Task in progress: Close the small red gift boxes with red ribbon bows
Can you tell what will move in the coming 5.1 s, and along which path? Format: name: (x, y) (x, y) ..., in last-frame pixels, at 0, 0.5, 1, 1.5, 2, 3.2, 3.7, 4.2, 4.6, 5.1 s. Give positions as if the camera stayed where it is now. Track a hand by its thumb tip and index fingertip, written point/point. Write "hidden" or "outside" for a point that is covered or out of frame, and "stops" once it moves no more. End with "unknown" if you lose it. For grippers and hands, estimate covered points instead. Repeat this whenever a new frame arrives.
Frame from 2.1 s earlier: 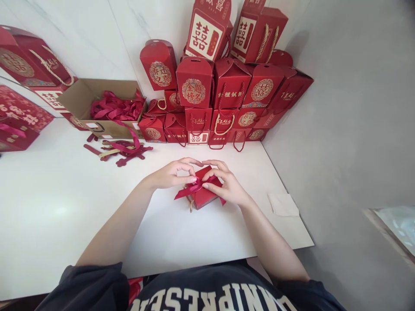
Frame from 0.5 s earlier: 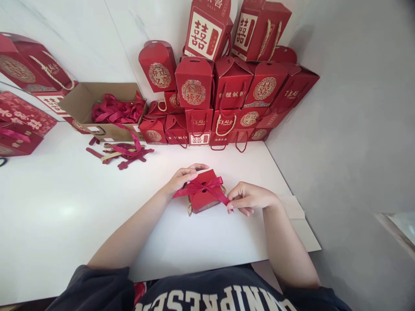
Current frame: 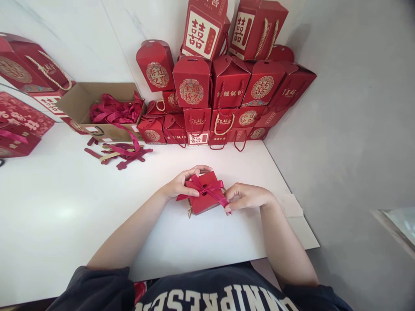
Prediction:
red gift box with tied bow and gold rope handles: (205, 193) (205, 194) (184, 182) (85, 184) outside stops
red gift box with red rope handles: (191, 84) (191, 84) (191, 84) (191, 84) (191, 84) (192, 80) (198, 164) (204, 179) (206, 182) (200, 183)
left hand: (199, 196)/(195, 184) (192, 180)/(195, 170) (195, 181)/(172, 156) unknown
right hand: (227, 212)/(227, 215) (226, 197)/(234, 205) (216, 230)/(207, 221) (213, 226)/(207, 218) (211, 223)/(205, 216) (208, 213)/(205, 209) (210, 183)/(207, 182) (211, 184)/(206, 171) (226, 174)/(226, 161) (217, 182)/(213, 169)

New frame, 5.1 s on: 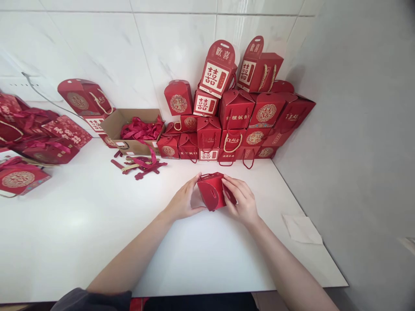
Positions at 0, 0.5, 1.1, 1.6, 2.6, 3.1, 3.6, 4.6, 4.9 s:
red gift box with red rope handles: (211, 192) (211, 194) (209, 200) (204, 185) (204, 185) (204, 185) (204, 185) (203, 190) (202, 191)
red satin ribbon: (150, 165) (150, 165) (150, 165) (151, 159) (200, 193) (217, 173) (264, 203) (247, 207) (246, 207)
left hand: (206, 209)/(199, 175) (206, 213)/(204, 181) (207, 214)/(206, 191) (157, 154)/(154, 150) (190, 183)/(206, 164) (210, 198)/(205, 211) (194, 279)/(180, 273) (198, 183)/(208, 181) (203, 184)/(212, 179)
right hand: (227, 194)/(223, 180) (226, 195)/(223, 181) (222, 199)/(215, 193) (232, 187)/(229, 179) (208, 175)/(190, 173) (230, 148)/(221, 152) (325, 129)/(332, 132) (214, 188)/(226, 201) (215, 188)/(225, 201)

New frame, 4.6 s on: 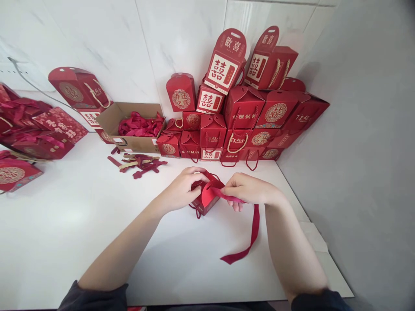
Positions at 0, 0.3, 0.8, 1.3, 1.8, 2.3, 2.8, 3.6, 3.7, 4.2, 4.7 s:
red satin ribbon: (255, 216) (255, 216) (255, 215) (255, 214) (255, 214) (254, 215) (255, 215) (240, 206) (239, 206) (231, 199) (226, 201)
left hand: (201, 186)/(212, 184) (207, 187)/(217, 182) (209, 190)/(217, 186) (208, 191)/(219, 186) (211, 187)/(217, 190) (209, 187)/(211, 196) (209, 188)/(211, 194) (199, 175)/(204, 177) (200, 187)/(203, 178) (191, 179)/(191, 186) (197, 175)/(195, 184)
right hand: (219, 193)/(232, 206) (220, 192)/(231, 207) (224, 193)/(234, 206) (226, 192)/(236, 206) (221, 189)/(227, 206) (218, 190)/(227, 207) (218, 190)/(226, 206) (211, 180)/(207, 180) (213, 172)/(207, 172) (210, 181)/(203, 183) (204, 180)/(196, 181)

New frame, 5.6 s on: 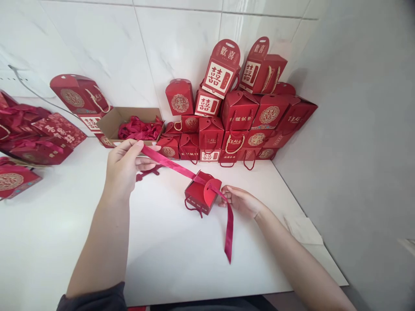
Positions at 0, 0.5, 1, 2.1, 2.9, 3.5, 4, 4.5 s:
red gift box with red rope handles: (202, 193) (200, 197) (201, 200) (198, 197) (207, 202) (210, 204) (210, 205) (212, 213)
red satin ribbon: (193, 176) (196, 185) (216, 179) (207, 171) (217, 167) (217, 170) (214, 179) (213, 193)
left hand: (146, 144)/(144, 150) (128, 144)/(122, 151) (141, 137)/(141, 146) (203, 165)/(198, 157) (207, 204)/(214, 181) (210, 201)/(214, 199) (213, 200)/(214, 200) (214, 206)/(217, 205)
right hand: (228, 187)/(225, 195) (254, 181)/(252, 177) (269, 137)/(280, 129) (209, 159)/(217, 147) (228, 135)/(242, 118) (227, 138)/(240, 119) (224, 163)/(224, 167) (216, 200)/(208, 192)

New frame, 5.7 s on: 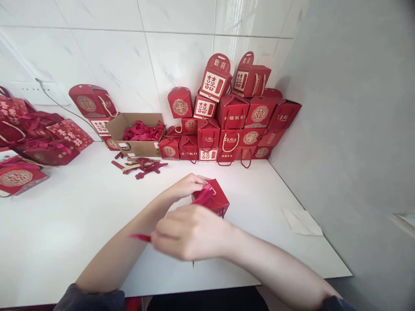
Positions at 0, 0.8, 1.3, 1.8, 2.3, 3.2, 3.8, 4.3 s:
red satin ribbon: (203, 197) (198, 203) (204, 198) (201, 200) (198, 199) (203, 192) (210, 190) (212, 194)
right hand: (165, 233)/(169, 243) (214, 192)/(208, 193) (242, 167)/(244, 167) (214, 195)/(214, 196) (211, 191)/(210, 193) (214, 192)/(209, 193) (211, 182)/(210, 188) (221, 197)/(219, 199)

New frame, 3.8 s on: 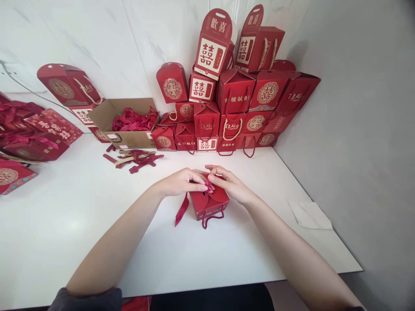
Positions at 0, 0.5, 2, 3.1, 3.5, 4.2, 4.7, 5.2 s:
red satin ribbon: (208, 186) (209, 191) (208, 186) (215, 183) (222, 175) (221, 181) (210, 183) (210, 188)
left hand: (209, 190)/(215, 192) (209, 188)/(214, 191) (206, 180)/(209, 180) (207, 181)/(211, 182) (209, 183)/(211, 183) (208, 182)/(210, 180) (199, 184)/(192, 189) (198, 195)/(197, 185)
right hand: (209, 177)/(208, 183) (220, 195)/(218, 198) (215, 180)/(210, 176) (219, 178)/(215, 176) (257, 166)/(254, 159) (228, 168)/(225, 186) (231, 182)/(238, 190) (230, 184)/(231, 188)

